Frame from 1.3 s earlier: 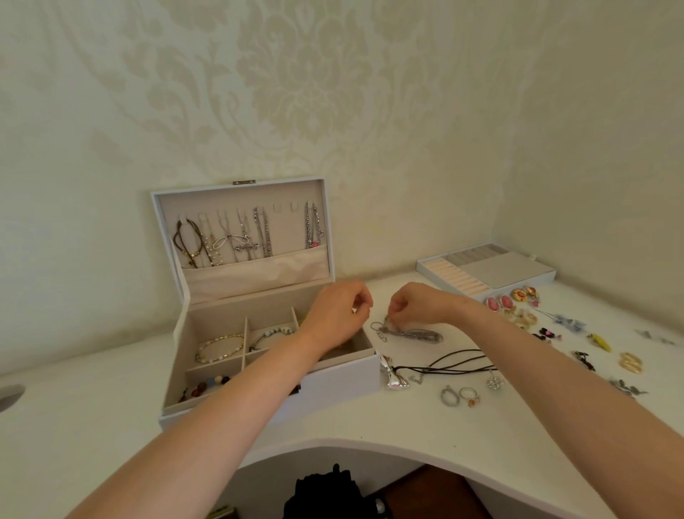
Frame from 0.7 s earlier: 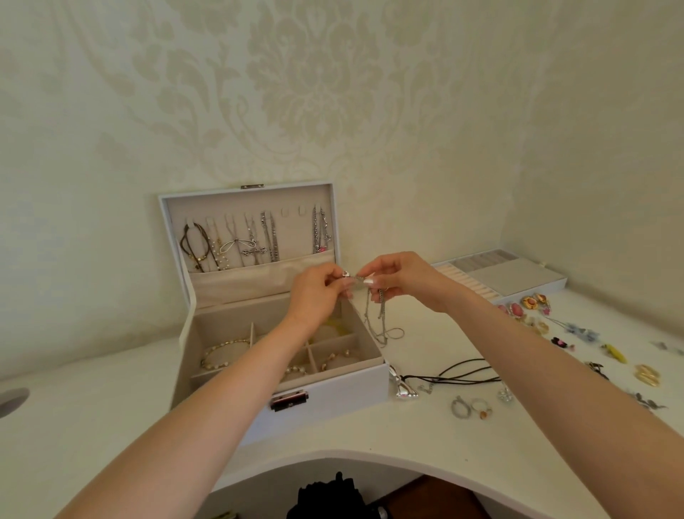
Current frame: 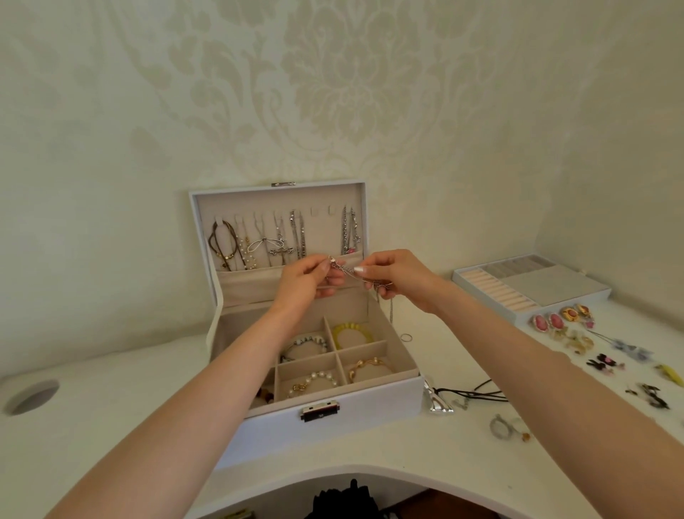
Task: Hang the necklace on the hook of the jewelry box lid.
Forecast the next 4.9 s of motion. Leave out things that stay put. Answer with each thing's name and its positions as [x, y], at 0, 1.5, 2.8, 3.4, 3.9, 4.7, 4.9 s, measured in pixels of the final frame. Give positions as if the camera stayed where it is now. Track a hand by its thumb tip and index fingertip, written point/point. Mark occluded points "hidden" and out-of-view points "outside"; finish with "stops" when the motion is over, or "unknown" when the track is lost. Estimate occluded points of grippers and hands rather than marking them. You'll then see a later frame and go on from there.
silver chain necklace: [374, 289] [349, 285] [334, 290] [336, 285] [334, 300] [318, 300] [325, 292]
left hand: [326, 266]/[340, 263] [316, 261]/[328, 266] [330, 262]/[343, 248] [328, 260]/[340, 249] [317, 275]/[329, 277] [310, 254]/[320, 269] [305, 254]/[316, 267]
right hand: [355, 271]/[358, 276] [352, 260]/[344, 254] [329, 300]/[333, 302] [337, 286]/[331, 291] [349, 255]/[346, 271] [325, 300]/[322, 311] [323, 299]/[325, 311]

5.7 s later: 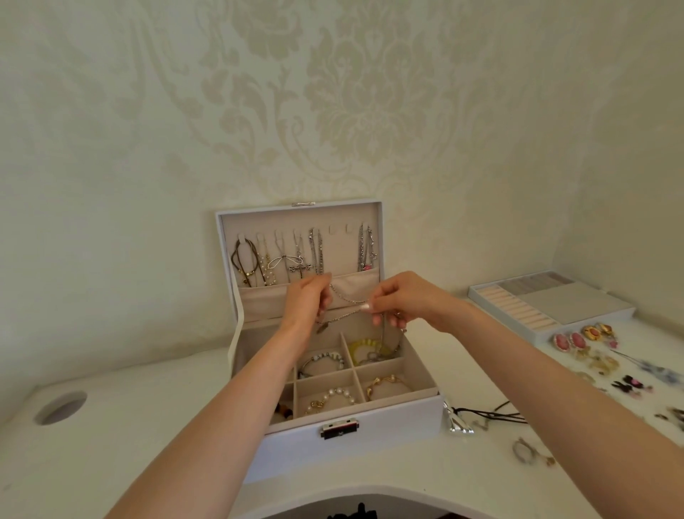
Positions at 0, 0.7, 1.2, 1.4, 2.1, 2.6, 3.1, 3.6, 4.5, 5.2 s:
silver chain necklace: [358, 312] [363, 313] [367, 311] [369, 313] [360, 312] [353, 306] [353, 307] [353, 302] [356, 277] [352, 279]
left hand: [330, 276]/[329, 293] [355, 294]/[359, 300] [352, 292]/[353, 290] [353, 296]/[354, 284] [343, 292]/[348, 273] [343, 263]/[353, 249] [346, 251]/[348, 246] [348, 242]/[349, 235] [329, 217]/[331, 220] [342, 255]/[337, 247]
right hand: [363, 311]/[370, 314] [346, 277]/[350, 279] [354, 269]/[359, 272] [356, 276]/[360, 277] [354, 281]/[360, 282] [350, 269]/[349, 268] [356, 255]/[357, 256] [345, 251]/[344, 240] [357, 217]/[357, 218] [357, 274]/[353, 256]

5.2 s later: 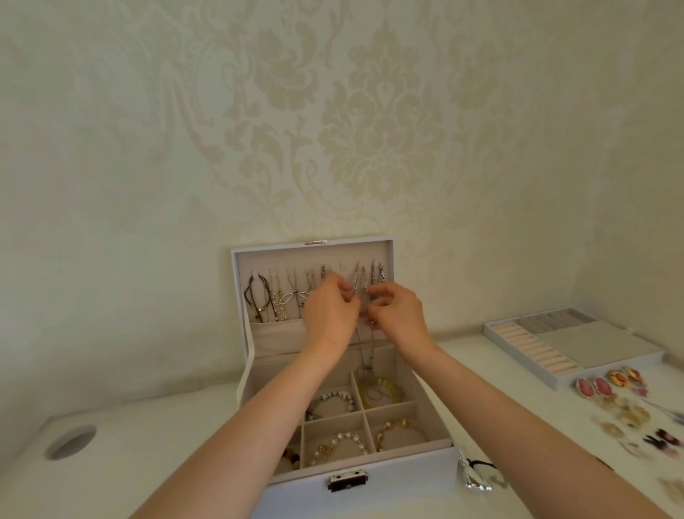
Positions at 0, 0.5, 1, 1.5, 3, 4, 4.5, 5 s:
silver chain necklace: [363, 316] [363, 308] [359, 309] [361, 297] [356, 304] [351, 290] [354, 284] [360, 286]
left hand: [353, 292]/[348, 283] [349, 314]/[349, 305] [344, 338]/[360, 312] [355, 332]/[359, 319] [345, 323]/[349, 316] [347, 327]/[341, 306] [344, 327]/[346, 322] [346, 318]/[348, 315]
right hand: [368, 310]/[364, 292] [355, 337]/[355, 343] [361, 336]/[365, 350] [374, 288]/[373, 298] [357, 333]/[358, 338] [359, 316]/[348, 302] [371, 331]/[349, 314] [355, 333]/[359, 314]

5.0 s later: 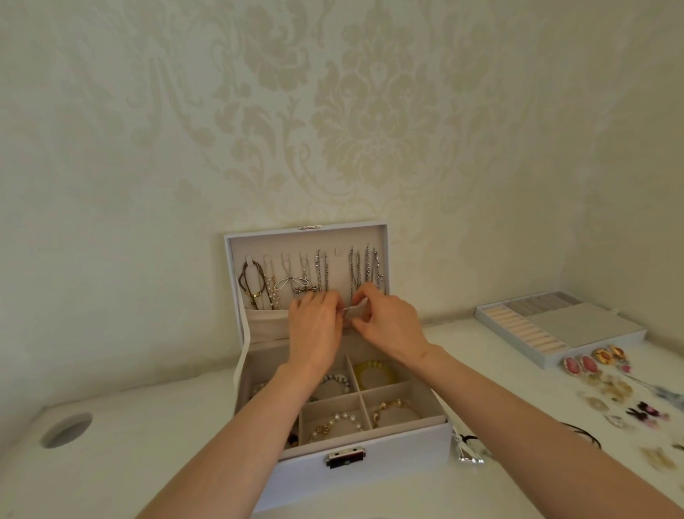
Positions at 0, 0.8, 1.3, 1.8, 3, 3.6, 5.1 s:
black cord necklace with silver bow pendant: [469, 444] [469, 444] [469, 444] [469, 444] [381, 327] [357, 298] [355, 300]
left hand: [341, 303]/[343, 300] [338, 306]/[345, 296] [349, 314]/[356, 303] [451, 378]/[443, 371] [376, 308]/[376, 310] [356, 290]/[349, 290] [348, 286]/[356, 297]
right hand: [350, 318]/[354, 299] [379, 286]/[366, 279] [380, 313]/[365, 294] [442, 385]/[441, 379] [383, 306]/[388, 311] [352, 274]/[358, 273] [356, 263]/[357, 279]

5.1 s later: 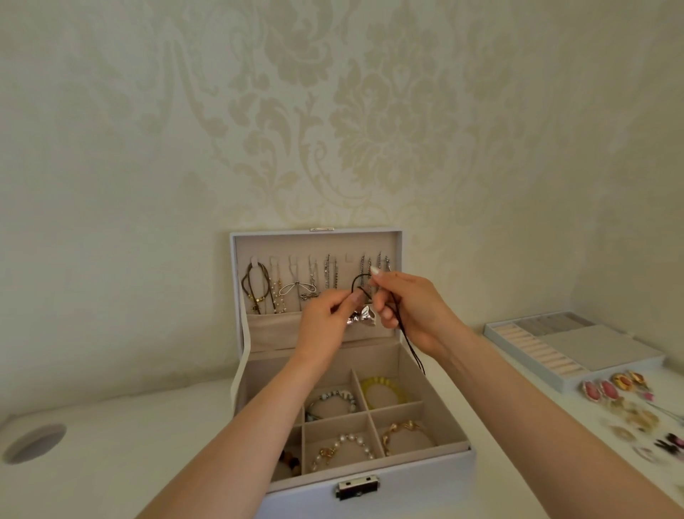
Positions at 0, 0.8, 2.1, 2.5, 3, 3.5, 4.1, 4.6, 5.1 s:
black cord necklace with silver bow pendant: [371, 308] [361, 308] [356, 273] [356, 286] [352, 288] [352, 291] [349, 288] stops
left hand: [359, 294]/[368, 307] [362, 274]/[361, 286] [338, 247]/[335, 249] [343, 258]/[338, 261] [340, 295]/[346, 286] [348, 321]/[360, 300] [339, 316]/[352, 297] [347, 322]/[353, 306] [349, 314]/[352, 310]
right hand: [369, 270]/[370, 287] [367, 287]/[366, 298] [361, 251]/[358, 248] [360, 275]/[353, 272] [358, 309]/[357, 307] [351, 333]/[352, 346] [395, 265]/[387, 268] [367, 297]/[362, 292] [361, 324]/[351, 321]

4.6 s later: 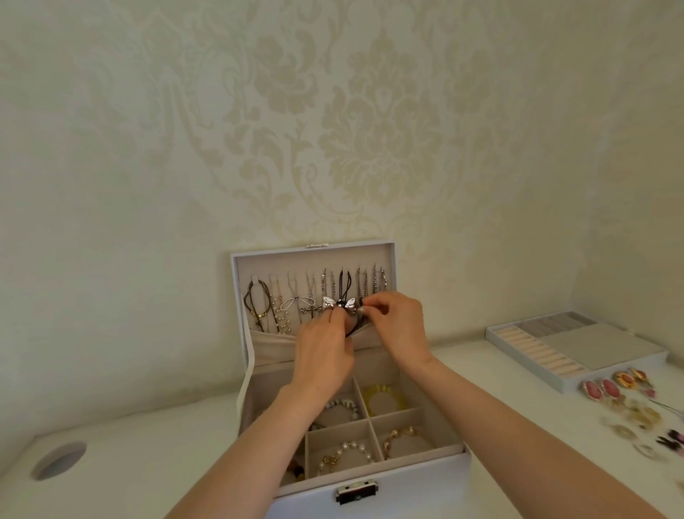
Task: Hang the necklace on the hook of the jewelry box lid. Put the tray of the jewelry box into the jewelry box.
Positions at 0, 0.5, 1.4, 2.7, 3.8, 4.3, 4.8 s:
jewelry box tray with ring rolls: [576, 347] [576, 347] [576, 347] [562, 343] [482, 381] [348, 408] [343, 412]
left hand: [346, 333]/[351, 317] [347, 324]/[350, 320] [382, 327]/[384, 322] [522, 339]/[532, 347] [377, 351]/[380, 360] [242, 389]/[236, 391] [228, 396]/[233, 387]
right hand: [364, 308]/[360, 303] [359, 334]/[350, 332] [398, 315]/[388, 312] [515, 341]/[520, 345] [528, 343]/[529, 356] [412, 353]/[422, 367] [408, 357]/[423, 368]

